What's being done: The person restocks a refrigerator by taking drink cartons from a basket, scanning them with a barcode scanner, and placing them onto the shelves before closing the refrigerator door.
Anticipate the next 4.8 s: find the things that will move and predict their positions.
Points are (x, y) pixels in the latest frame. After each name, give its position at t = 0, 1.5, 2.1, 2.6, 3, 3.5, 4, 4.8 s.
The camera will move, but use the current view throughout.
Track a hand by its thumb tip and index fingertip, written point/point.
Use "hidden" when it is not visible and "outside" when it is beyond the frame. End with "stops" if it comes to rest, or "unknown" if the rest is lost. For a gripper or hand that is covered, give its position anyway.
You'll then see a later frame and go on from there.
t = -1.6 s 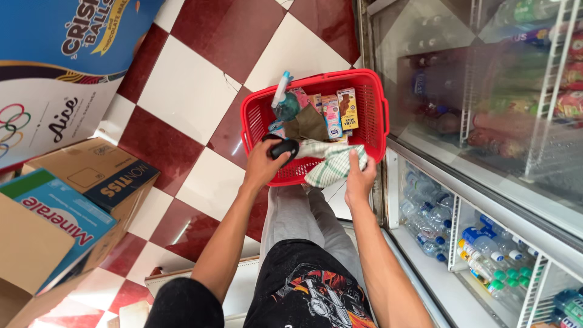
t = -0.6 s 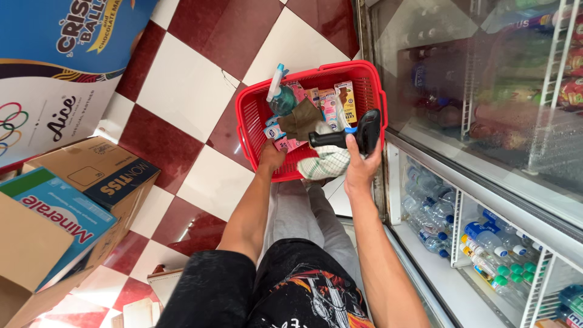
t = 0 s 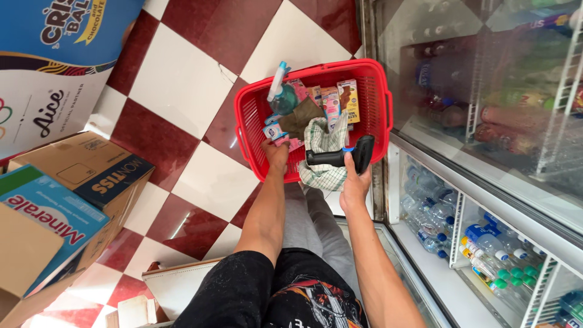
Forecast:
black barcode scanner: (353, 155) (448, 251) (473, 315) (440, 327) outside outside outside outside
white checked cloth: (323, 150) (371, 167) stops
pink Ultra Milk carton: (291, 143) (487, 277) outside outside outside outside outside outside
left hand: (290, 140)/(270, 134) (439, 227)/(445, 178) (475, 253)/(480, 271) (505, 280)/(524, 220) (506, 296)/(518, 241) outside outside outside
right hand: (348, 156)/(356, 148) (416, 251)/(434, 236) (456, 306)/(461, 300) outside/(418, 324) outside/(416, 321) outside outside outside

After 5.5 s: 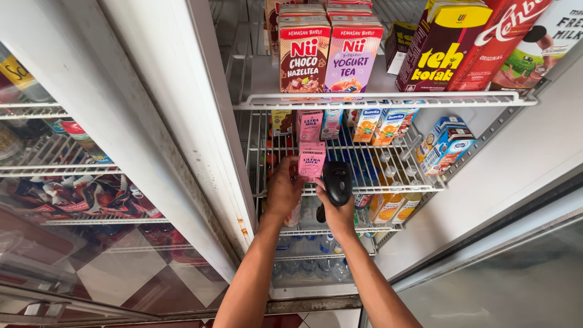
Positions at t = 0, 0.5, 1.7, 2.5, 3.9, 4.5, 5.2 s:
black barcode scanner: (336, 184) (333, 175) outside outside outside outside outside
left hand: (306, 179)/(300, 160) (309, 174)/(300, 167) outside outside outside outside outside
right hand: (318, 189)/(322, 176) (317, 181)/(322, 175) outside outside outside outside outside

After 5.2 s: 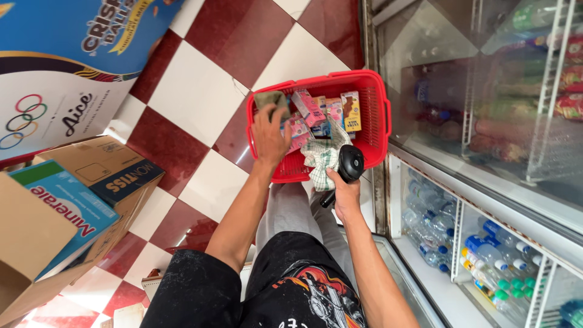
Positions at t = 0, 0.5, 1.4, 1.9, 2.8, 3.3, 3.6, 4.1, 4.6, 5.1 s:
black barcode scanner: (349, 166) (360, 172) (373, 166) (422, 185) (409, 187) (474, 255) (456, 260) (427, 273) outside outside
white checked cloth: (324, 155) (340, 153) (368, 161) (435, 182) (412, 174) (457, 245) stops
olive green cloth: (271, 102) (280, 115) stops
pink Ultra Milk carton: (308, 108) (307, 105) (339, 171) (381, 197) (353, 161) (439, 216) (472, 219) (473, 213) outside outside
left hand: (287, 124)/(283, 111) (325, 136)/(319, 107) (345, 177)/(350, 167) (373, 204)/(408, 188) (327, 152)/(341, 143) (422, 173)/(421, 190) (466, 232)/(472, 204) (461, 227)/(482, 192) outside outside
right hand: (329, 171)/(334, 163) (342, 176)/(347, 172) (360, 176)/(371, 168) (404, 193)/(408, 188) (391, 183)/(400, 181) (442, 248)/(457, 236) (438, 259)/(441, 249) (404, 277)/(397, 282) outside outside

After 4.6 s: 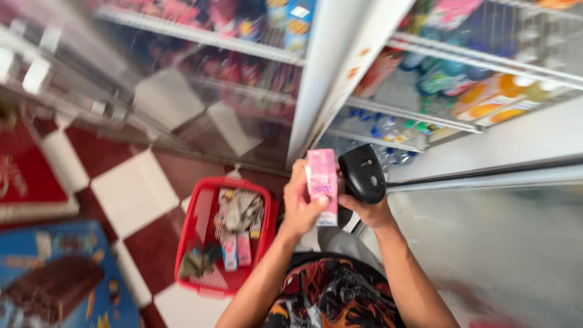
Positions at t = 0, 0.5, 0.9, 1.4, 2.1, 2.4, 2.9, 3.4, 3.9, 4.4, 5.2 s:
black barcode scanner: (363, 175) (452, 112) (449, 40) (440, 17) outside (428, 42) (297, 197) (257, 235) (239, 240) (248, 232) (271, 165)
pink Ultra Milk carton: (322, 186) (457, 87) outside outside outside outside stops
blue and pink milk carton: (230, 251) (230, 251) (230, 251) (230, 251) (230, 251) (230, 251) (230, 251) (230, 251) (229, 240) (221, 237) (236, 196)
left hand: (326, 200)/(329, 171) (407, 118)/(402, 75) (412, 33)/outside (404, 11)/outside outside (389, 24)/outside (273, 219)/(272, 218) (256, 245)/(249, 243) (251, 242)/(250, 237) (247, 235)/(244, 233) (258, 200)/(239, 180)
right hand: (338, 198)/(343, 171) (411, 124)/(425, 97) (415, 47)/(422, 39) (407, 21)/(412, 15) outside (397, 44)/(406, 32) (285, 209)/(285, 201) (257, 247)/(260, 236) (240, 252)/(238, 244) (247, 246)/(250, 240) (255, 186)/(258, 169)

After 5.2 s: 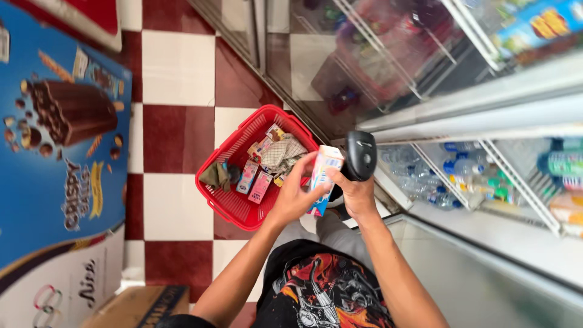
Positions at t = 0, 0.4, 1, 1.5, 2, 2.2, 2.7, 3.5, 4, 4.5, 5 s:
black barcode scanner: (359, 158) (353, 192) (358, 200) (444, 204) (547, 253) (568, 237) outside outside outside outside (571, 173)
blue and pink milk carton: (323, 179) (331, 179) (342, 190) (419, 231) (555, 248) outside outside outside outside outside outside
left hand: (329, 187)/(316, 155) (330, 178)/(324, 156) (337, 187)/(333, 162) (376, 239)/(388, 181) (490, 225)/(483, 169) (554, 209)/(553, 165) outside outside outside outside (559, 140)/(563, 134)
right hand: (332, 171)/(340, 154) (334, 203)/(334, 201) (336, 208)/(337, 205) (410, 222)/(424, 192) (522, 262)/(528, 224) (532, 236)/(545, 214) outside outside outside outside (544, 153)/(550, 145)

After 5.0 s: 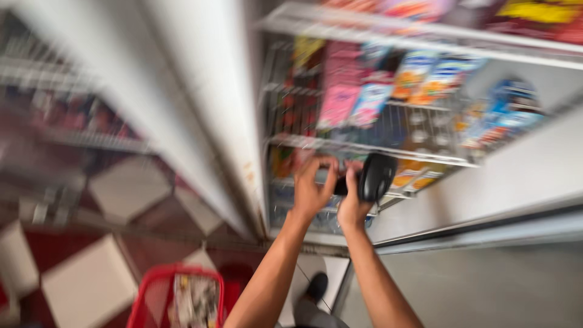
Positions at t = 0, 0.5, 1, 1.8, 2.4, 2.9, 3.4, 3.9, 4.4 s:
black barcode scanner: (373, 178) (263, 257) (231, 294) (233, 287) (248, 266) (249, 245) (240, 275) (266, 256) (355, 226)
pink Ultra Milk carton: (207, 311) (207, 311) (207, 311) (221, 290) (208, 287) (218, 284) (212, 265) (214, 285) (294, 250)
left hand: (332, 167)/(330, 163) (234, 281)/(233, 282) (230, 307)/(226, 304) (236, 298)/(239, 295) (223, 300)/(205, 283) (235, 281)/(232, 271) (228, 265)/(221, 257) (232, 274)/(230, 250) (278, 289)/(278, 245)
right hand: (348, 173)/(351, 166) (253, 270)/(253, 265) (228, 309)/(236, 303) (227, 302)/(236, 295) (238, 283)/(242, 277) (237, 267)/(239, 254) (228, 296)/(234, 296) (243, 275)/(248, 264) (329, 234)/(338, 222)

